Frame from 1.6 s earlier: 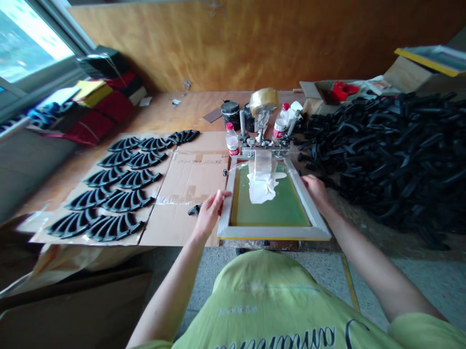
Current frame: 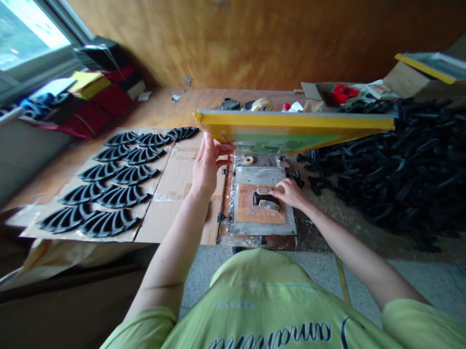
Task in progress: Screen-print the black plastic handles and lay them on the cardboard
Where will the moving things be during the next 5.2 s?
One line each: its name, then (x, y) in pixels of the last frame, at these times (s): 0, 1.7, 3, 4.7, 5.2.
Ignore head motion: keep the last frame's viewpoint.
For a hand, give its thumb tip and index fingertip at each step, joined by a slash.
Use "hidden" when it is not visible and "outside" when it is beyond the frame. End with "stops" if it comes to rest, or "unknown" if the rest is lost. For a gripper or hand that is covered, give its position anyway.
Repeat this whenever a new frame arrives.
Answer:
screen-printing frame with green mesh: (280, 134) (268, 195) (266, 198) (291, 134) (291, 134)
black plastic handle: (267, 199) (189, 213) stops
black plastic handle: hidden hidden hidden (172, 230) (182, 218)
black plastic handle: hidden hidden hidden (313, 183) (269, 198)
left hand: (208, 134)/(224, 138) (215, 183)/(226, 185) (223, 193)/(228, 190) (183, 222)/(190, 232) (200, 188)/(202, 197)

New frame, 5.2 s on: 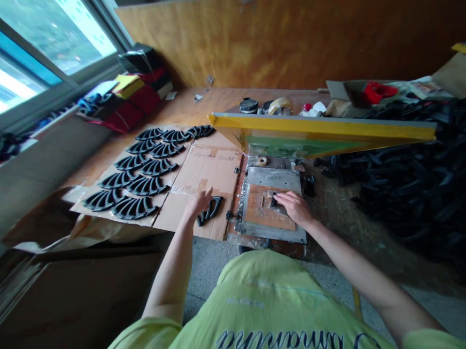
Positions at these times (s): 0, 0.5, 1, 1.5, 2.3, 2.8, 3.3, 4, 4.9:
screen-printing frame with green mesh: (306, 138) (282, 196) (271, 201) (271, 200) (306, 137) stops
ink squeegee: (276, 164) (276, 164) (268, 184) (269, 187) hidden hidden hidden (280, 130) (280, 130)
black plastic handle: (218, 206) (218, 206) (218, 206) (218, 206) (218, 206) (218, 206) (218, 206) (219, 203) (213, 148)
black plastic handle: (211, 207) (211, 207) (211, 207) (211, 207) (211, 207) (211, 207) (211, 207) (207, 202) (200, 141)
black plastic handle: (205, 212) (205, 212) (205, 212) (205, 212) (205, 212) (205, 212) (205, 212) (198, 204) (194, 139)
black plastic handle: (199, 219) (199, 219) (199, 219) (199, 219) (199, 219) (199, 219) (199, 219) (189, 208) (187, 136)
black plastic handle: (280, 202) hidden hidden hidden (274, 202) (208, 216) (188, 217) (187, 218) (192, 144)
black plastic handle: hidden hidden hidden hidden hidden (310, 183) (313, 187) (275, 198) (266, 197)
left hand: (212, 185)/(214, 193) (226, 178)/(239, 182) (241, 206)/(240, 200) (240, 206)/(240, 202) (231, 156)/(241, 158) (207, 210)/(214, 216) (196, 214)/(194, 225) (218, 209)/(208, 206) (209, 155)/(208, 150)
right hand: (283, 200)/(274, 197) (301, 190)/(294, 186) (274, 199)/(273, 202) (271, 210)/(271, 212) (278, 202)/(282, 204) (309, 192)/(300, 191) (314, 196)/(313, 193) (279, 200)/(272, 192) (280, 207)/(269, 197)

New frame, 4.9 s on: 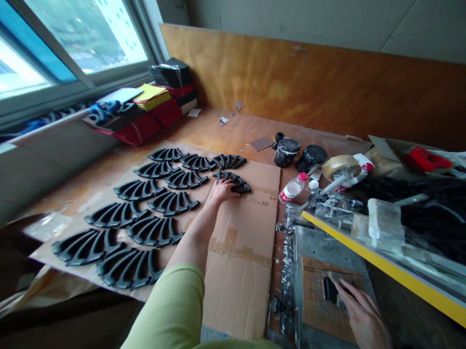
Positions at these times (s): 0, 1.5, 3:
screen-printing frame with green mesh: (390, 247) hidden (385, 268)
black plastic handle: (336, 291) hidden outside
right hand: (348, 303)/(331, 283) (389, 279)/(389, 255) unknown

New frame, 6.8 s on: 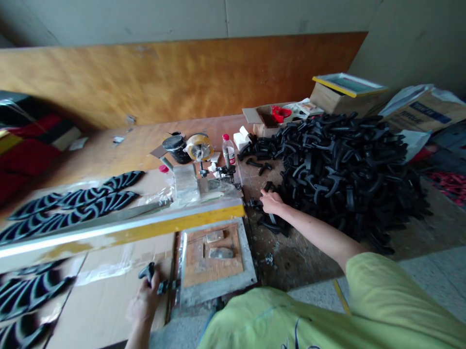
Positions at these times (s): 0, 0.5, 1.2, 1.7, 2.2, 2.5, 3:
screen-printing frame with green mesh: (146, 215) (146, 215) (146, 215) (146, 215) (189, 266) (209, 249) (212, 245)
ink squeegee: (185, 181) (185, 181) (185, 181) (185, 181) (185, 181) (193, 233) (190, 242)
black plastic handle: (271, 190) (272, 211) (212, 247) (212, 251) hidden hidden hidden
left hand: (155, 285)/(156, 279) (161, 273)/(157, 285) (148, 279)/(148, 288) (112, 250)/(130, 244) (111, 273)/(146, 258) (171, 273)/(172, 255) (173, 271)/(176, 257)
right hand: (266, 207)/(263, 204) (276, 214)/(278, 210) (203, 256)/(203, 241) (203, 273)/(197, 249) unknown

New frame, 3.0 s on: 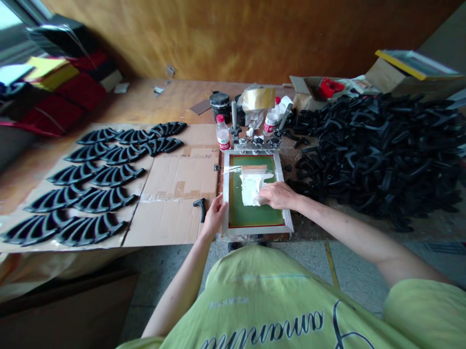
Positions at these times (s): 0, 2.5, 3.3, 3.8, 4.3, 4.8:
screen-printing frame with green mesh: (256, 192) (267, 128) (255, 191) (255, 192) (257, 193) (272, 147)
ink squeegee: (253, 177) hidden (256, 169) (254, 175) (251, 171) (260, 129)
left hand: (227, 203)/(223, 196) (202, 165)/(208, 173) (227, 200)/(221, 192) (227, 201)/(223, 195) (226, 199)/(222, 192) (203, 141)/(218, 147)
right hand: (263, 198)/(260, 200) (259, 195)/(252, 193) (259, 173)/(258, 159) (261, 199)/(259, 201) (254, 180)/(251, 168) (270, 184)/(273, 184)

